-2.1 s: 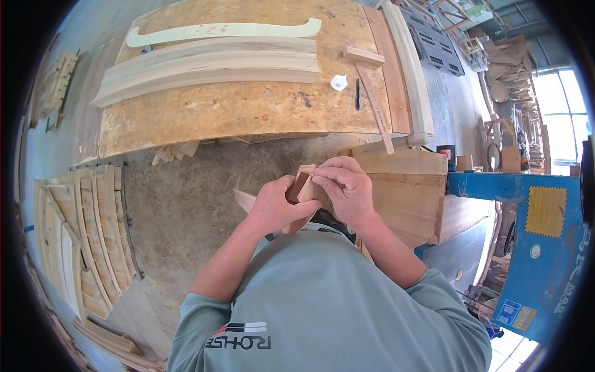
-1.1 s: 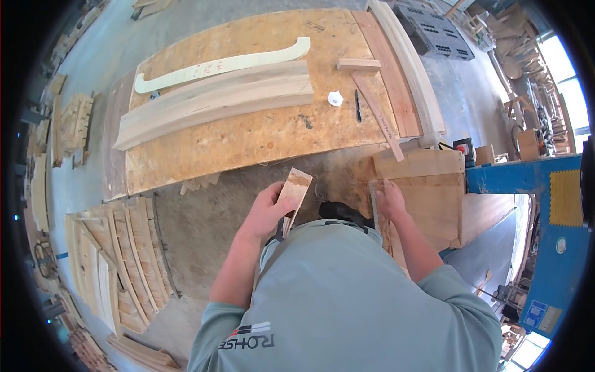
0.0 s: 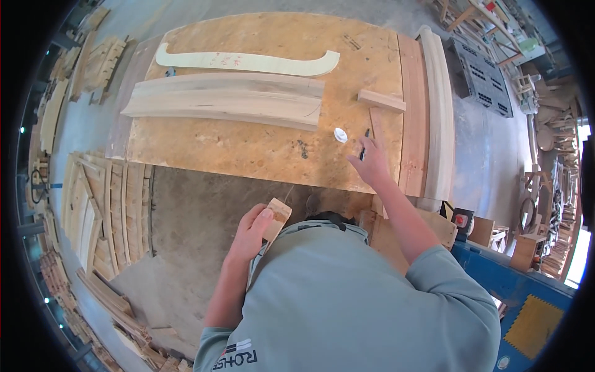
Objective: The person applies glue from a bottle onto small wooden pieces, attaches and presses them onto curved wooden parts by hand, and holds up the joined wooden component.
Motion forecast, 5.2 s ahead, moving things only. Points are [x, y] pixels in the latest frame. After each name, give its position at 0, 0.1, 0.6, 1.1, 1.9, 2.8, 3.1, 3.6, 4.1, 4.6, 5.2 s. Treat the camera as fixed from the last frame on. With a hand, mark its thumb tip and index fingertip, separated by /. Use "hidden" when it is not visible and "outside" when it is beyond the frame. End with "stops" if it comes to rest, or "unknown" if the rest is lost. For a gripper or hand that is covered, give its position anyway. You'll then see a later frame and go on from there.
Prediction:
long curved wooden piece with thin plywood facing: [275, 219] [279, 218] [281, 217] [286, 210] [288, 220] [280, 222] [232, 241] [190, 256] [162, 260] [151, 255] [146, 250]
small white glue bottle: [340, 135] [340, 135] [345, 136] [310, 208] [298, 227] [306, 215] [300, 215] [233, 238] [193, 253] [174, 254] [162, 256]
left hand: [269, 210]/[277, 215] [270, 208]/[278, 213] [258, 201]/[281, 207] [262, 194]/[284, 203] [263, 207]/[285, 212] [251, 211]/[278, 215] [181, 231]/[218, 220] [124, 238]/[161, 223] [97, 248]/[132, 233] [115, 265]/[117, 250] [108, 264]/[106, 244]
right hand: [351, 157]/[361, 139] [348, 150]/[358, 131] [342, 137]/[346, 129] [320, 215]/[319, 198] [312, 224]/[310, 211] [316, 218]/[316, 199] [299, 221]/[299, 211] [233, 247]/[224, 235] [197, 260]/[190, 247] [176, 262]/[174, 248] [166, 259]/[165, 250]

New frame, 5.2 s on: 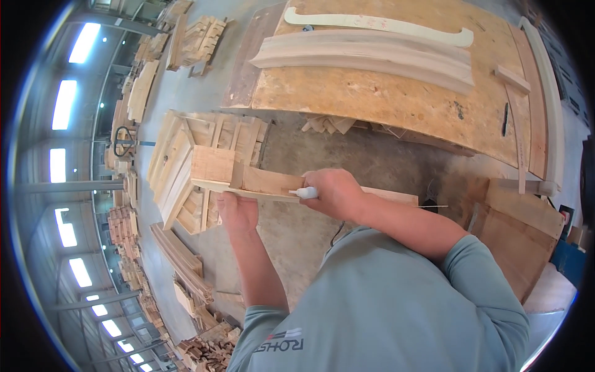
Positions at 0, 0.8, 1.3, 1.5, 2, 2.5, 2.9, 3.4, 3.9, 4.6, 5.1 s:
long curved wooden piece with thin plywood facing: [284, 185] [257, 178] [273, 204] [300, 212] [329, 225] [324, 233] [321, 242] [323, 249] stops
small white glue bottle: [307, 193] [332, 175] [354, 187] [369, 185] [389, 191] [394, 201] [398, 204] [401, 209] [398, 209] stops
left hand: [220, 195]/[225, 171] [213, 137]/[227, 132] [249, 147]/[269, 148] [285, 155]/[303, 160] [333, 173]/[348, 184] [337, 187]/[348, 197] [336, 199]/[344, 210] [341, 206]/[346, 218] [342, 206]/[347, 218] unknown
right hand: [306, 200]/[308, 190] [321, 189]/[326, 176] [345, 200]/[355, 190] [358, 199]/[367, 189] [381, 197]/[388, 187] [389, 209]/[396, 196] [396, 213]/[403, 197] [400, 216]/[403, 204] [398, 215]/[400, 203] stops

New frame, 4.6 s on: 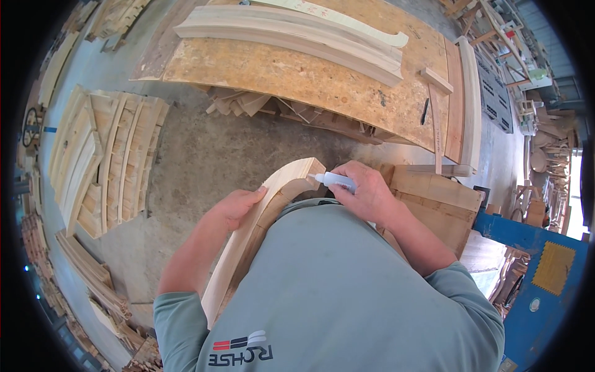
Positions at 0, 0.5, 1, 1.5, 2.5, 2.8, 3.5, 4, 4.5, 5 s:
long curved wooden piece with thin plywood facing: [246, 237] [246, 236] [246, 234] [244, 234] [233, 167] [246, 146] [261, 105] [251, 104] [256, 90] [225, 54]
small white glue bottle: [337, 180] [336, 179] [337, 169] [338, 164] [392, 107] [386, 108] [396, 100] stops
right hand: [336, 188]/[334, 178] [334, 186]/[334, 175] [336, 176]/[336, 165] [337, 171]/[337, 162] [388, 108]/[394, 107] [382, 112]/[390, 107] [362, 96]/[356, 63] [361, 112]/[357, 84] [361, 109]/[359, 81] [351, 88]/[355, 66]

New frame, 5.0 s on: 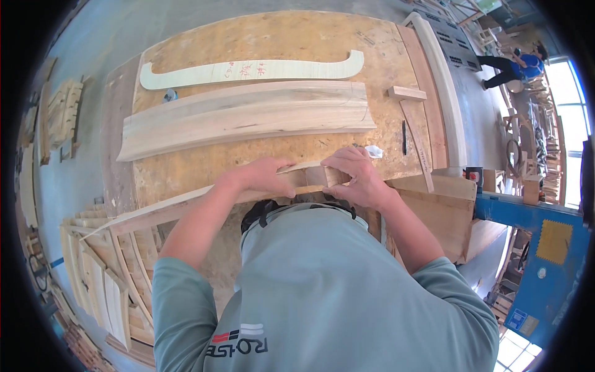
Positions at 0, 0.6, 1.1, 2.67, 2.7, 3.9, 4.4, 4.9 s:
long curved wooden piece with thin plywood facing: [191, 206] [208, 190] [208, 189] [202, 183] [202, 182] [192, 192] [183, 187] [175, 184]
left hand: [291, 191]/[292, 165] [300, 183]/[297, 162] [301, 182]/[300, 166] [301, 180]/[302, 166] [301, 181]/[302, 168] [291, 187]/[292, 181] [292, 180]/[293, 179] [289, 176]/[290, 169]
right hand: [331, 190]/[327, 165] [324, 185]/[318, 160] [326, 184]/[319, 163] [320, 169]/[318, 150] [320, 167]/[317, 150] [302, 170]/[304, 162] [299, 156]/[303, 155] [325, 140]/[325, 138]

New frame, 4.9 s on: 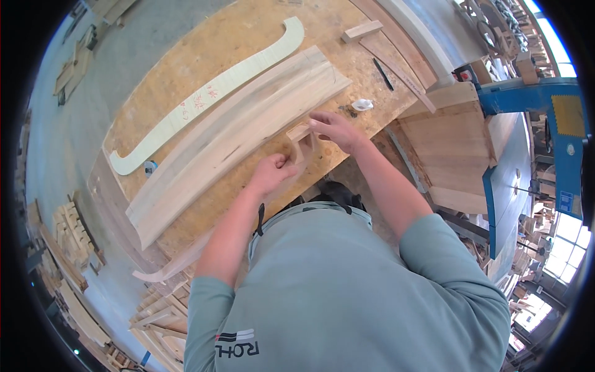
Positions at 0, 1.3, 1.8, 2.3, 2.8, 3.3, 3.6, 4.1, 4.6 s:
long curved wooden piece with thin plywood facing: [203, 242] [222, 232] [219, 242] [271, 205] [256, 212] [268, 203] [280, 198] [289, 198] [292, 197]
small white glue bottle: [362, 105] [362, 105] [362, 105] [362, 105] [362, 105] [364, 105] [360, 117] [352, 162] [367, 154]
left hand: [297, 171]/[294, 164] [297, 176]/[281, 154] [295, 179]/[282, 162] [301, 173]/[300, 168] [297, 162]/[300, 166] [296, 162]/[291, 163] [308, 158]/[300, 161] [321, 164]/[314, 161] [326, 160]/[318, 153]
right hand: [310, 122]/[309, 118] [317, 160]/[327, 133] [310, 164]/[323, 136] [318, 160]/[311, 155] [323, 156]/[320, 151] [351, 115]/[356, 103] [347, 128]/[346, 123] [342, 178]/[339, 173] [349, 170]/[348, 168]

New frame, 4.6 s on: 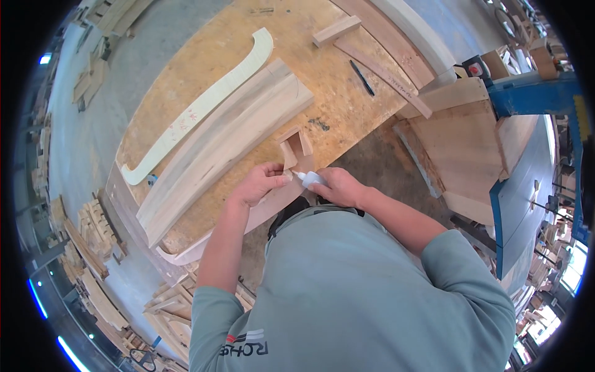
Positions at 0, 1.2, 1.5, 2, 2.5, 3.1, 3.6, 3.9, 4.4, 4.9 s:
long curved wooden piece with thin plywood facing: [257, 214] [256, 221] [255, 223] [253, 217] [204, 238] [205, 232] [205, 226] [202, 226] [195, 233] [196, 231]
small white glue bottle: [311, 179] [307, 193] [309, 189] [334, 172] [328, 112] [326, 107] stops
right hand: [312, 188]/[316, 185] [314, 196]/[327, 196] [316, 194]/[327, 193] [338, 180]/[337, 171] [333, 114]/[333, 104] [335, 116]/[347, 87] [372, 153]/[385, 137] [362, 184]/[374, 169] [343, 179]/[359, 153] [286, 211]/[251, 183]

